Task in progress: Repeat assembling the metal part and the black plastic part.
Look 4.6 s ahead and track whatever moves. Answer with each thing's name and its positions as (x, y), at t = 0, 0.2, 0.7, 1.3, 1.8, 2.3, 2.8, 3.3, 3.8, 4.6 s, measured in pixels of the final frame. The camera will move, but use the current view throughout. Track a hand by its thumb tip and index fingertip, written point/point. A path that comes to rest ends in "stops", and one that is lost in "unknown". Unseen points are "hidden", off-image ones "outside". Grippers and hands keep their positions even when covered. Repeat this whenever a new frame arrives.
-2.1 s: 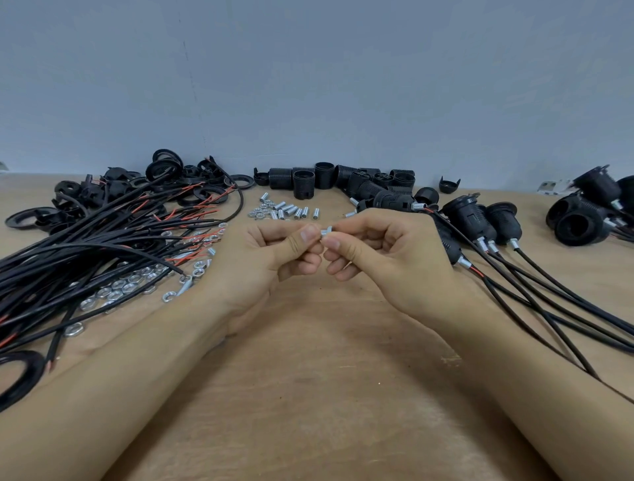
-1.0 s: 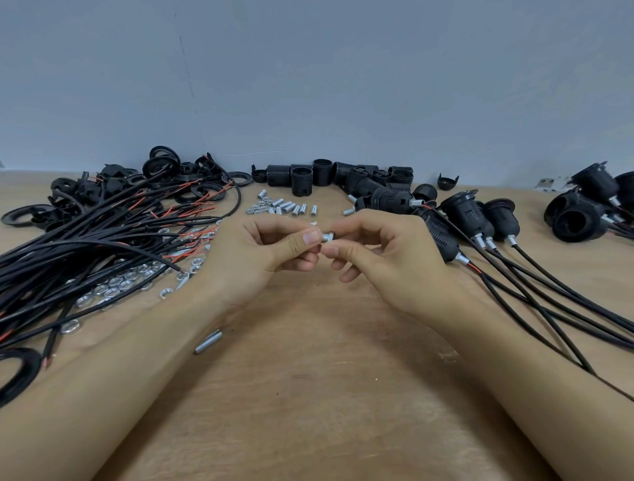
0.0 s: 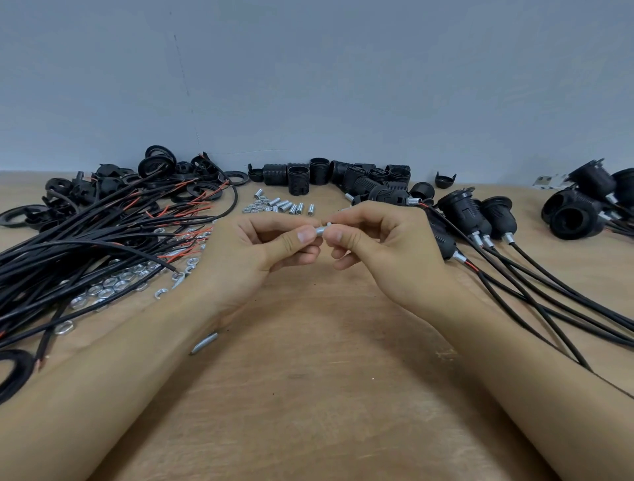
threaded metal tube: (319, 230) (318, 231) (318, 233) (320, 232) (315, 232) (318, 242) (322, 251) (328, 256) stops
metal hex nut: (328, 227) (327, 228) (328, 231) (328, 231) (322, 233) (320, 242) (324, 252) (331, 258) stops
left hand: (311, 234)/(319, 226) (307, 231)/(321, 232) (306, 233)/(321, 235) (311, 234)/(323, 232) (308, 230)/(318, 231) (312, 237)/(320, 237) (313, 243)/(321, 246) (320, 248)/(330, 237) (324, 252)/(325, 222) (198, 166)/(200, 161)
right hand: (324, 229)/(324, 224) (323, 231)/(321, 226) (321, 234)/(319, 224) (351, 190)/(337, 246) (360, 190)/(328, 270) (375, 178)/(338, 261) (366, 189)/(337, 272) (334, 204)/(307, 290) (326, 238)/(316, 276) (323, 243)/(315, 271)

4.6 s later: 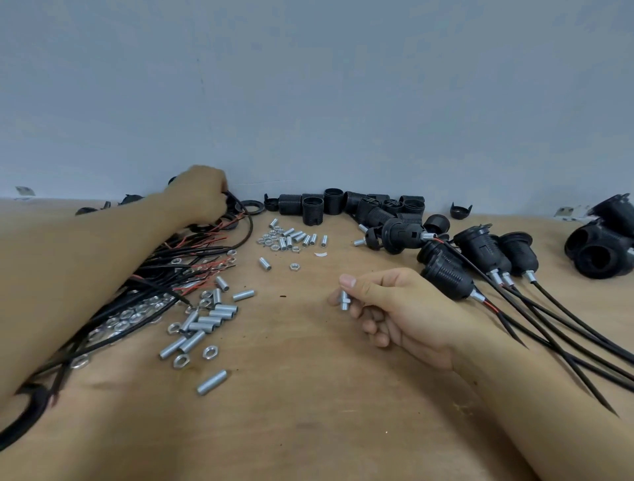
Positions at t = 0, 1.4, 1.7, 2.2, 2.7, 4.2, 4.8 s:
threaded metal tube: (344, 299) (345, 263) (340, 274) (341, 274) (344, 272) stops
metal hex nut: (344, 301) (345, 263) (337, 273) (338, 274) (341, 272) stops
left hand: (217, 198)/(218, 192) (310, 260)/(321, 249) (316, 268)/(325, 254) (319, 262)/(334, 261) (322, 258)/(339, 267) (319, 259)/(337, 269) (322, 260)/(341, 260)
right hand: (336, 283)/(328, 310) (354, 268)/(348, 259) (345, 276)/(342, 264) (346, 272)/(337, 262) (346, 270)/(343, 266) (344, 274)/(339, 270) (347, 261)/(352, 288)

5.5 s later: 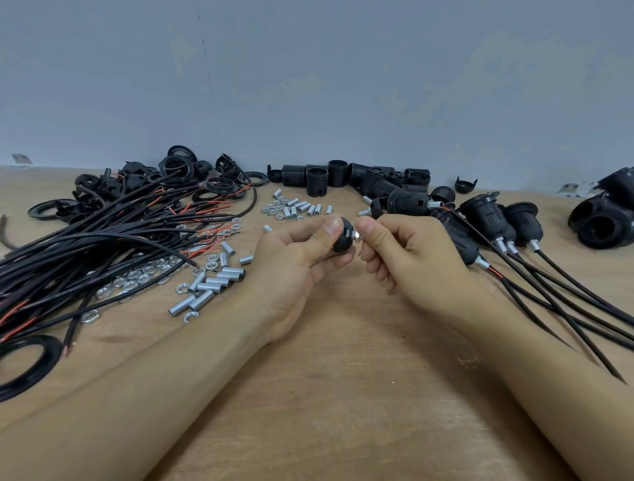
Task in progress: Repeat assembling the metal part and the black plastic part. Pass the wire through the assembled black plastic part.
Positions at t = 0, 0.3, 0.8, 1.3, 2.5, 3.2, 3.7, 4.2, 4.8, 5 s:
threaded metal tube: (358, 235) (362, 237) (356, 230) (362, 233) (358, 227) (357, 236) (364, 236) (354, 238) (430, 180) (402, 191)
metal hex nut: (355, 235) (358, 236) (352, 230) (354, 232) (352, 226) (354, 236) (360, 236) (350, 237) (429, 176) (399, 189)
black plastic dome cap: (343, 234) (344, 235) (338, 231) (342, 232) (339, 225) (342, 235) (348, 234) (338, 233) (426, 161) (382, 180)
black cable with red and black leads: hidden hidden hidden hidden hidden hidden hidden (198, 150) (402, 232) (424, 257)
left hand: (334, 222)/(350, 224) (336, 221)/(349, 224) (329, 218)/(345, 220) (332, 219)/(346, 221) (340, 227)/(336, 209) (345, 255)/(346, 219) (173, 232)/(175, 210) (180, 148)/(182, 148) (365, 265)/(404, 264) (360, 241)/(360, 222)
right hand: (360, 219)/(360, 254) (364, 207)/(371, 267) (359, 218)/(364, 240) (371, 196)/(362, 262) (359, 205)/(355, 255) (351, 220)/(364, 254) (358, 224)/(364, 258) (349, 223)/(347, 259) (433, 172)/(423, 192) (398, 181)/(401, 210)

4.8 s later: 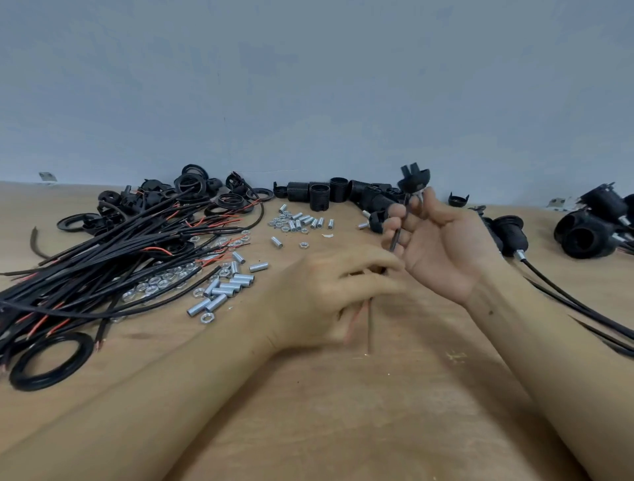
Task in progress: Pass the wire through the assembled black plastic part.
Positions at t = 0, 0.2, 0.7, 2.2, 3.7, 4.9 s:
threaded metal tube: (419, 195) (394, 205) (360, 237) hidden (335, 232) (365, 204)
metal hex nut: (418, 192) (392, 203) (357, 234) hidden (339, 235) (366, 207)
black plastic dome cap: (415, 180) (377, 196) (343, 230) (307, 210) (351, 242) (366, 220)
black cable with red and black leads: (395, 241) (415, 263) (405, 269) (390, 244) (409, 296) (376, 244)
left hand: (362, 269)/(396, 268) (358, 249)/(358, 232) (359, 238)/(339, 214) (297, 188)/(312, 199) (330, 201)/(332, 262) (358, 235)/(360, 242)
right hand: (422, 188)/(413, 206) (391, 197)/(394, 221) (363, 221)/(369, 246) (362, 230)/(359, 236) (359, 237)/(358, 259) (368, 215)/(362, 221)

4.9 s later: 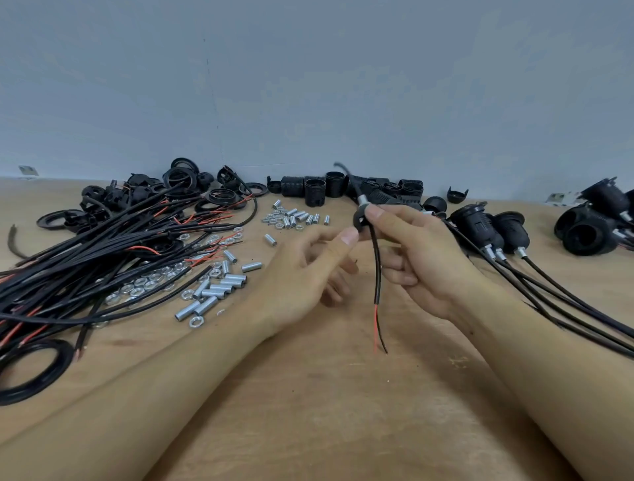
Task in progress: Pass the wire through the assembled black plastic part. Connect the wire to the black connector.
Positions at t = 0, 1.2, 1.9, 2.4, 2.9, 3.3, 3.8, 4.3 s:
threaded metal tube: (363, 200) hidden hidden hidden hidden hidden hidden (406, 305)
black plastic dome cap: (364, 217) (371, 274) (388, 291) (390, 289) (388, 269) (389, 276) (390, 284) (391, 292)
black cable with red and black leads: (374, 243) (346, 270) (467, 295) (477, 295) (505, 298) (472, 284) (469, 291) (413, 310)
black cylindrical socket connector: (314, 191) (314, 191) (314, 191) (317, 180) (314, 229) (314, 235) (317, 235) (319, 236)
left hand: (356, 234)/(357, 241) (315, 258)/(330, 244) (333, 217)/(333, 206) (320, 184)/(311, 190) (310, 202)/(327, 238) (316, 209)/(323, 239) (317, 210)/(325, 239) (320, 209)/(328, 246)
right hand: (366, 213)/(360, 219) (329, 272)/(344, 282) (364, 225)/(365, 236) (366, 225)/(366, 233) (356, 211)/(359, 213) (347, 228)/(348, 230) (346, 227)/(348, 237) (346, 233)/(354, 253)

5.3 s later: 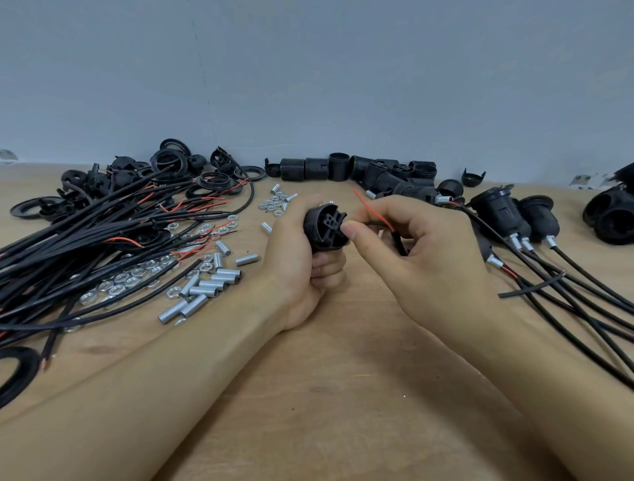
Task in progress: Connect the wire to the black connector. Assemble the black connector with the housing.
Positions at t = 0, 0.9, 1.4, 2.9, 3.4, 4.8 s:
threaded metal tube: hidden hidden hidden hidden (455, 305) (400, 246)
black plastic dome cap: hidden hidden hidden hidden (432, 302) (384, 233)
black cable with red and black leads: (401, 248) (515, 295) (409, 240) (405, 247) (405, 273) (407, 253)
black cylindrical socket connector: (326, 227) (328, 226) (328, 227) (338, 235) (332, 227) (324, 226)
left hand: (324, 196)/(336, 233) (324, 199)/(338, 238) (324, 200)/(334, 233) (321, 207)/(333, 240) (315, 194)/(326, 234) (305, 178)/(300, 227)
right hand: (350, 224)/(349, 231) (365, 209)/(347, 191) (357, 219)/(349, 222) (354, 235)/(358, 244) (407, 280)/(393, 263) (361, 250)/(352, 194)

